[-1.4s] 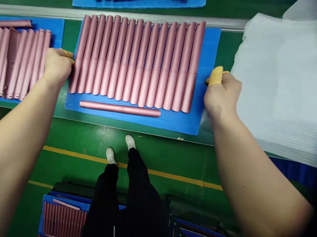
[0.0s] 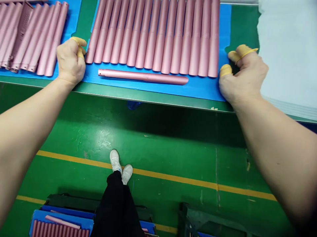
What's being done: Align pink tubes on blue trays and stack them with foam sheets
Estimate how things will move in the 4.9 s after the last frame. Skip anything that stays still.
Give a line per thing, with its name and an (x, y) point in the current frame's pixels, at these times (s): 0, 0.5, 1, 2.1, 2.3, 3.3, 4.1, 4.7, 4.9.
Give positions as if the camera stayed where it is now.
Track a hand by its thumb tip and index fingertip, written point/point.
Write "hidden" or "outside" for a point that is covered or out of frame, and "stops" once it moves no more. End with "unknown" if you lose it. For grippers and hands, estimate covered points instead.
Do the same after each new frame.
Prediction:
blue tray of neatly aligned pink tubes: (154, 43) (150, 47) (149, 49) (147, 64) (152, 57) (157, 70) (141, 91) (159, 75) (158, 73)
left hand: (80, 54)/(85, 44) (83, 56)/(89, 52) (83, 55)/(88, 55) (132, 54)/(135, 51) (89, 47)/(86, 51) (92, 75)/(91, 85) (122, 127)/(120, 137) (89, 109)/(86, 117) (91, 92)/(90, 101)
right hand: (218, 73)/(231, 50) (220, 72)/(226, 58) (225, 72)/(223, 62) (230, 74)/(225, 68) (231, 74)/(226, 68) (235, 71)/(232, 69) (214, 34)/(211, 33) (230, 148)/(227, 153) (212, 140)/(201, 145)

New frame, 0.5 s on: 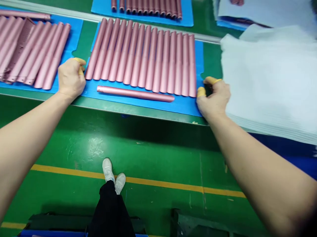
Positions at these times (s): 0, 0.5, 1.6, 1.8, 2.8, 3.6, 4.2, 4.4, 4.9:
blue tray of neatly aligned pink tubes: (143, 65) (142, 66) (140, 78) (145, 74) (149, 85) (135, 103) (150, 89) (150, 88) (151, 91)
left hand: (81, 68)/(87, 65) (81, 69)/(86, 67) (129, 74)/(131, 71) (88, 62)/(84, 64) (90, 88)/(88, 97) (118, 139)/(115, 148) (87, 121)/(82, 127) (89, 106)/(87, 112) (92, 111)/(89, 115)
right hand: (199, 91)/(203, 80) (202, 91)/(201, 83) (207, 94)/(203, 88) (207, 94)/(203, 88) (210, 91)/(208, 88) (194, 60)/(192, 58) (209, 156)/(206, 160) (195, 150)/(186, 154) (217, 148)/(206, 152)

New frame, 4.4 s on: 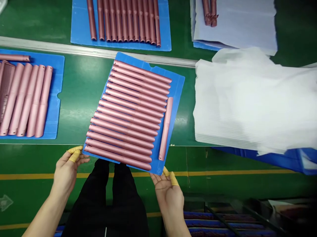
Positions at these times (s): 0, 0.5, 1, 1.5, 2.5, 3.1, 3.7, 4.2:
blue tray of neatly aligned pink tubes: (133, 113) (133, 119) (131, 123) (134, 116) (136, 105) (129, 100) (125, 99) (125, 102)
left hand: (80, 149)/(79, 148) (82, 157)/(82, 152) (91, 180)/(91, 173) (144, 170)/(138, 172) (96, 120)/(103, 110) (96, 115)/(103, 104) (113, 119)/(119, 112) (128, 121)/(132, 113)
right hand: (167, 168)/(163, 169) (179, 171)/(174, 170) (190, 159)/(190, 159) (170, 147)/(170, 143) (179, 119)/(183, 116) (177, 119)/(174, 112) (176, 119)/(173, 112) (174, 119)/(171, 113)

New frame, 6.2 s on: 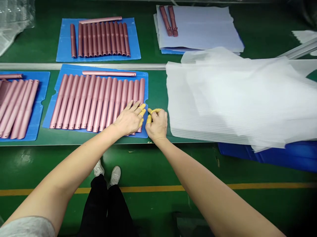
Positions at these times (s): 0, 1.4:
blue tray of neatly aligned pink tubes: (98, 101) (77, 113)
left hand: (144, 117)/(146, 109) (53, 116)/(56, 113)
right hand: (150, 116)/(147, 113) (78, 139)/(79, 138)

